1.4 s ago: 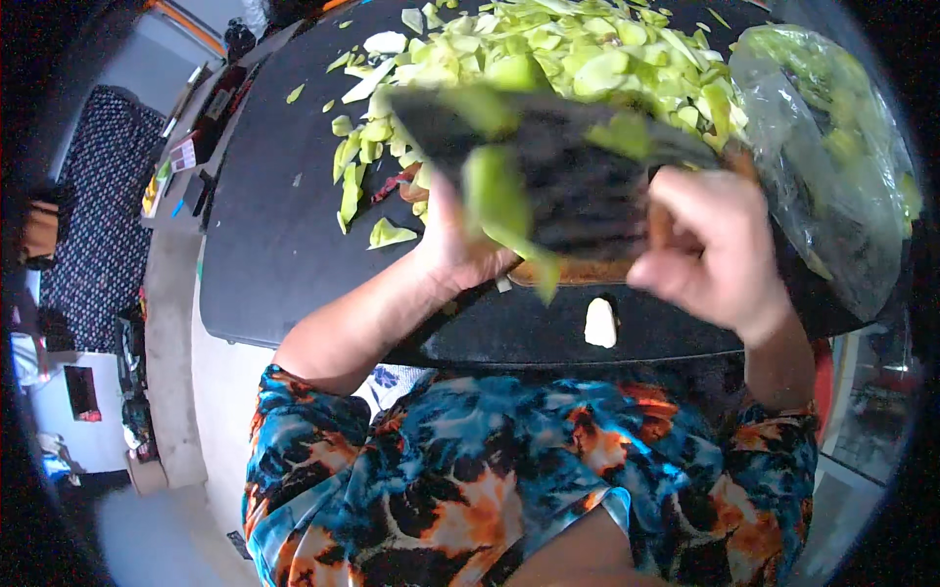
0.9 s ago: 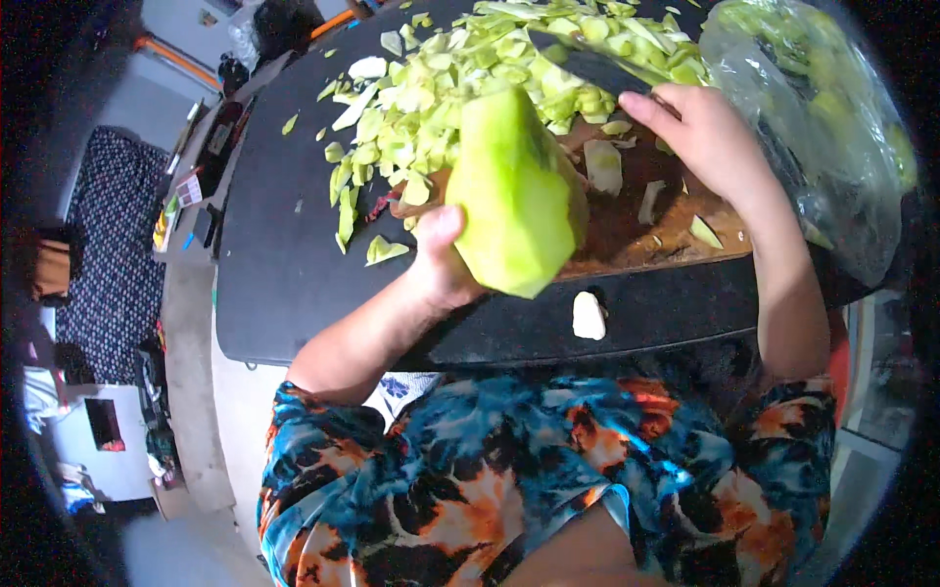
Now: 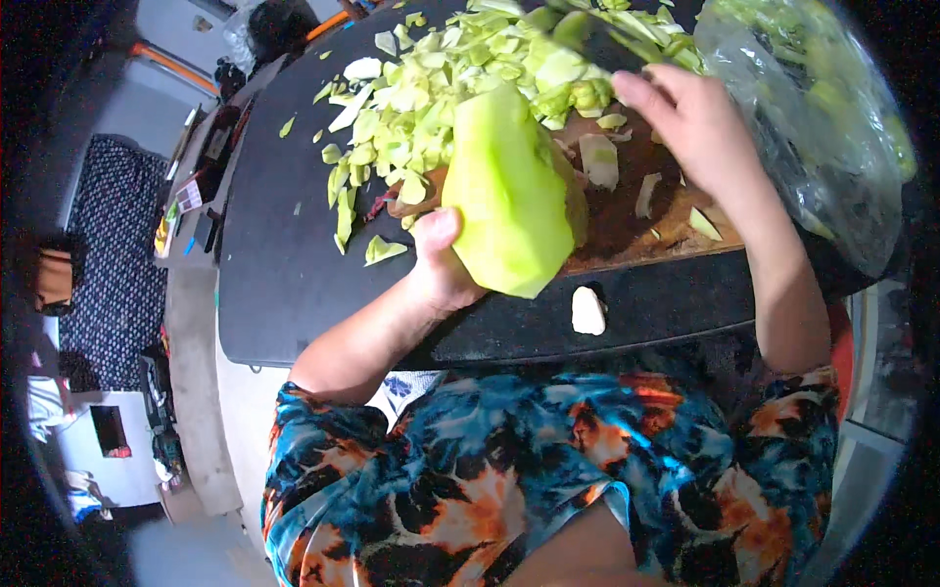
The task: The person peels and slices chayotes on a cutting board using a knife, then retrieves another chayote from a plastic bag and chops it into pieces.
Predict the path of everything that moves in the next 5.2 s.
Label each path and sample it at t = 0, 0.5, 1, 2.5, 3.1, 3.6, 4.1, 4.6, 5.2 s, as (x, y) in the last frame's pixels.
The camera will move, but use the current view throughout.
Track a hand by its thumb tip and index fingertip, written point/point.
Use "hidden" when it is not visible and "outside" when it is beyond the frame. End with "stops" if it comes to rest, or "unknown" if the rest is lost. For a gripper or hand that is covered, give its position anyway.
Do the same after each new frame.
dark patterned cleaver: (595, 41) (506, 181) (503, 234) (519, 202) (517, 227) (604, 42) (526, 251) (591, 55) (514, 259)
peeled green chayote: (507, 191) (458, 102) (471, 133) (463, 114) (492, 120) (514, 178) (515, 140) (530, 164) (519, 147)
left hand: (423, 194)/(528, 148) (411, 148)/(493, 144) (446, 167)/(497, 162) (449, 172)/(501, 156) (489, 202)/(530, 187) (492, 221)/(519, 153) (501, 183)/(509, 141) (552, 224)/(524, 144) (520, 188)/(523, 136)
right hand: (609, 90)/(641, 109) (558, 251)/(610, 213) (543, 307)/(601, 255) (559, 263)/(615, 225) (570, 307)/(636, 247) (629, 86)/(663, 110) (564, 324)/(625, 269) (621, 133)/(666, 147) (535, 337)/(599, 292)

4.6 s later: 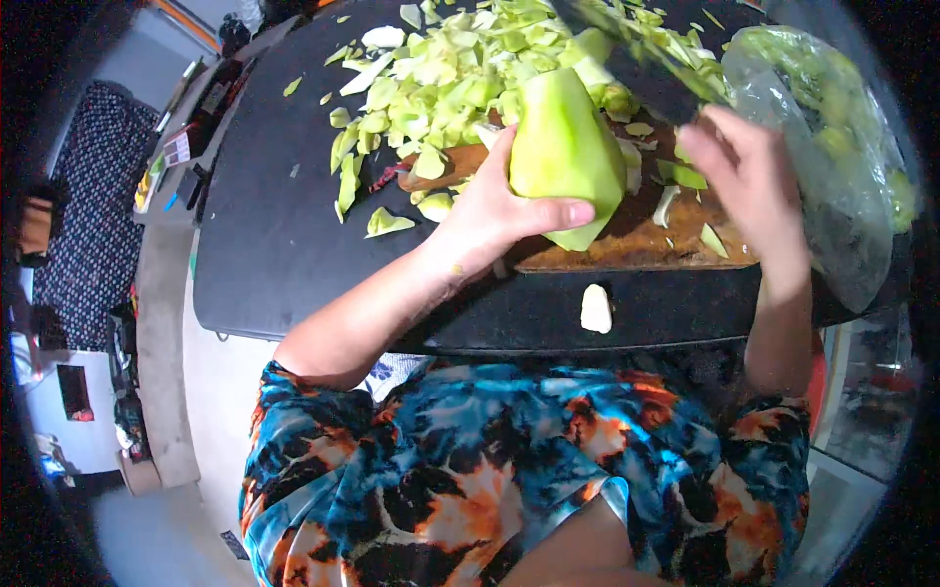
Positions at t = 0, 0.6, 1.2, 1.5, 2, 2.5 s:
dark patterned cleaver: (646, 62) (545, 248) (641, 52) (595, 119) (562, 246) (563, 257)
peeled green chayote: (567, 154) (556, 136) (556, 155) (544, 163) (539, 127) (550, 137)
left hand: (588, 218)/(557, 134) (558, 176)/(557, 126) (590, 204)/(560, 134) (566, 190)/(554, 140) (524, 158)/(542, 158) (470, 114)/(550, 118)
right hand: (665, 141)/(699, 161) (560, 330)/(627, 291) (675, 93)/(700, 119) (641, 193)/(678, 198) (580, 330)/(636, 290) (583, 334)/(639, 294)

